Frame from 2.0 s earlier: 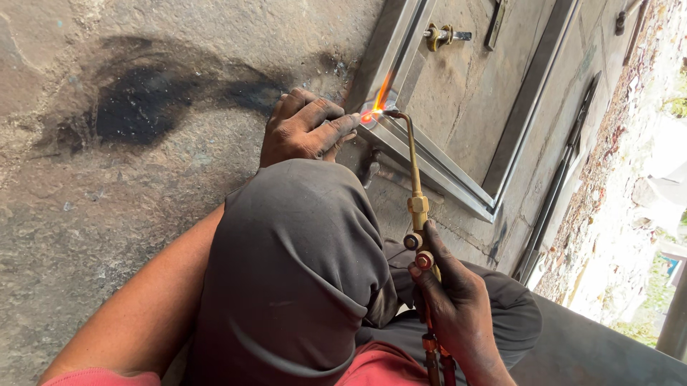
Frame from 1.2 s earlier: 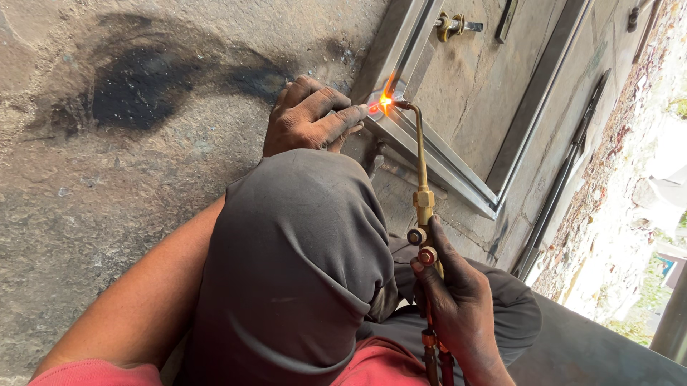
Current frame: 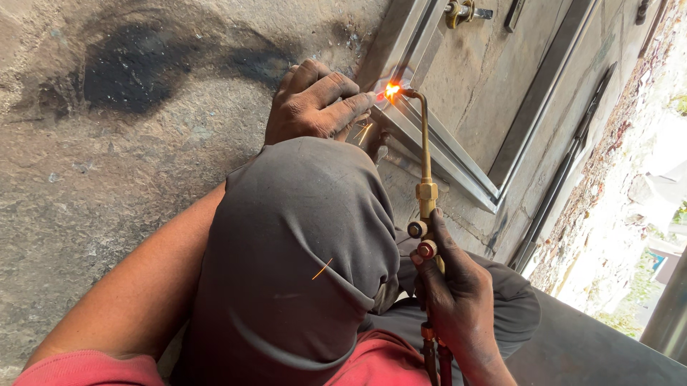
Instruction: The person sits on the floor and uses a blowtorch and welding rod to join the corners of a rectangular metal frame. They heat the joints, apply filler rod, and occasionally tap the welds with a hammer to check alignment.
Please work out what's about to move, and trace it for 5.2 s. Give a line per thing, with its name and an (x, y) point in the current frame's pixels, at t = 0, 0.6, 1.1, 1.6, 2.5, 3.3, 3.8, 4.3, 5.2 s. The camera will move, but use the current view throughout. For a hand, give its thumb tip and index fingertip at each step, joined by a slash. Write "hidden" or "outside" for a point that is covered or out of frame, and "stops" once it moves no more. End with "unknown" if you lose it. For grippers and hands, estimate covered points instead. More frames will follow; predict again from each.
brass gas welding torch: (427, 195) (425, 194) (425, 194) (428, 190) outside (585, 174) (581, 175) (592, 171) (577, 183)
long thin filler rod: hidden hidden hidden hidden outside (645, 97) (592, 93) (615, 116) outside
short filler rod stub: (378, 95) (378, 96) (379, 96) (381, 94) (397, 104) stops
left hand: (364, 130)/(375, 97) (365, 132)/(376, 96) (367, 132)/(379, 94) (367, 132)/(378, 90) outside (536, 39)/(547, 34) (499, 59)/(493, 57) (503, 79)/(503, 71) (473, 91)/(453, 88)
right hand: (422, 260)/(433, 214) (421, 257)/(430, 213) (418, 257)/(430, 213) (423, 254)/(437, 209) outside (578, 189)/(576, 182) (570, 194)/(566, 184) (574, 188)/(566, 179) (548, 231)/(554, 206)

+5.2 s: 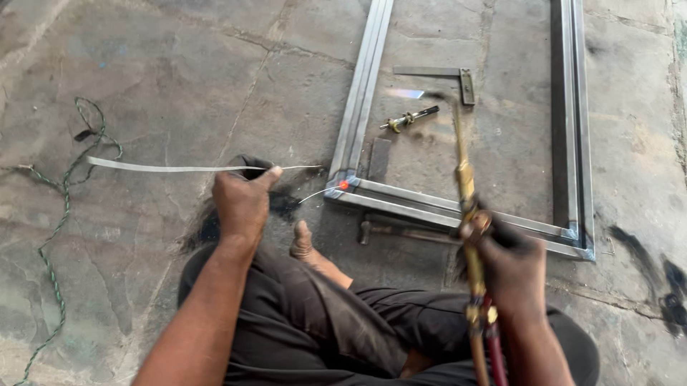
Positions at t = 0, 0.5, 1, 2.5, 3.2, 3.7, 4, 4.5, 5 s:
brass gas welding torch: (465, 182) (363, 252) (353, 259) (350, 259) (386, 232) (368, 234) (360, 239) stops
long thin filler rod: (204, 168) (75, 261) (168, 260) (170, 259) (178, 253) (158, 223) (172, 217) (186, 218) (191, 218)
left hand: (276, 169)/(266, 173) (193, 218)/(190, 214) (241, 247)/(243, 240) (240, 251)/(246, 246) (240, 248)/(246, 244) (242, 208)/(239, 204) stops
right hand: (465, 233)/(472, 210) (376, 306)/(379, 269) (365, 307)/(368, 271) (363, 308)/(365, 272) (399, 286)/(397, 241) (373, 280)/(377, 244) (366, 283)/(366, 251) stops

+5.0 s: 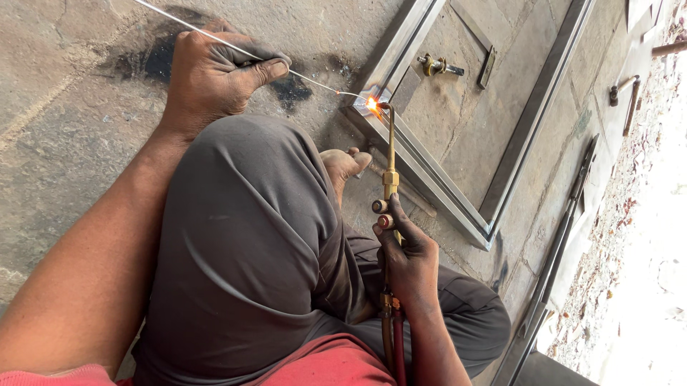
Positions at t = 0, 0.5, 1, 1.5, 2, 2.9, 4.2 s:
brass gas welding torch: (391, 181) (389, 182) (388, 181) (388, 182) (407, 180) (403, 180) (394, 182)
long thin filler rod: (215, 39) (209, 40) (217, 41) (228, 46) (234, 50) (235, 65) (250, 72)
short filler rod stub: (352, 94) (350, 74) (352, 79) (353, 81) (354, 83) (349, 94) (345, 97)
left hand: (286, 66)/(276, 54) (258, 53)/(256, 47) (261, 52)/(260, 48) (263, 51)/(262, 49) (265, 56)/(263, 56) (265, 73)/(263, 67) (267, 76)/(265, 75)
right hand: (379, 228)/(392, 196) (377, 229)/(393, 196) (377, 227)/(392, 195) (378, 228)/(391, 196) (393, 231)/(414, 198) (388, 231)/(407, 197) (381, 229)/(395, 199)

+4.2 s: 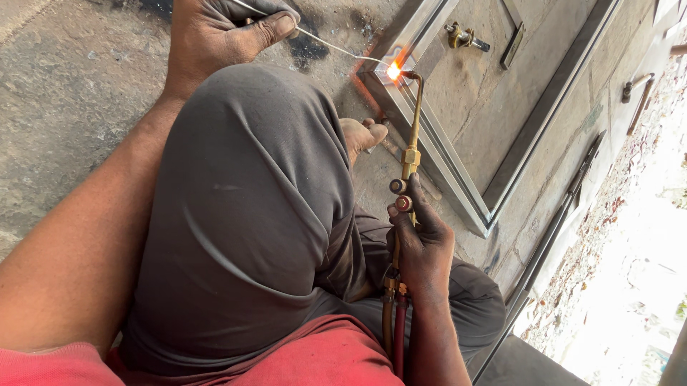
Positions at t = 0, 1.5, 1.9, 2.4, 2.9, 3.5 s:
brass gas welding torch: (411, 161) (408, 160) (420, 159) (444, 167) (377, 168) (378, 165)
long thin filler rod: (268, 15) (307, 29) (306, 25) outside outside outside
short filler rod stub: (372, 59) (373, 53) (374, 51) (402, 9) (367, 10) (365, 17)
left hand: (287, 22)/(285, 21) (290, 22)/(277, 29) (291, 11)/(284, 18) outside outside outside
right hand: (392, 210)/(410, 180) (389, 209)/(406, 177) (406, 213)/(428, 177) (434, 223)/(415, 218) (372, 223)/(386, 229) (374, 217)/(388, 223)

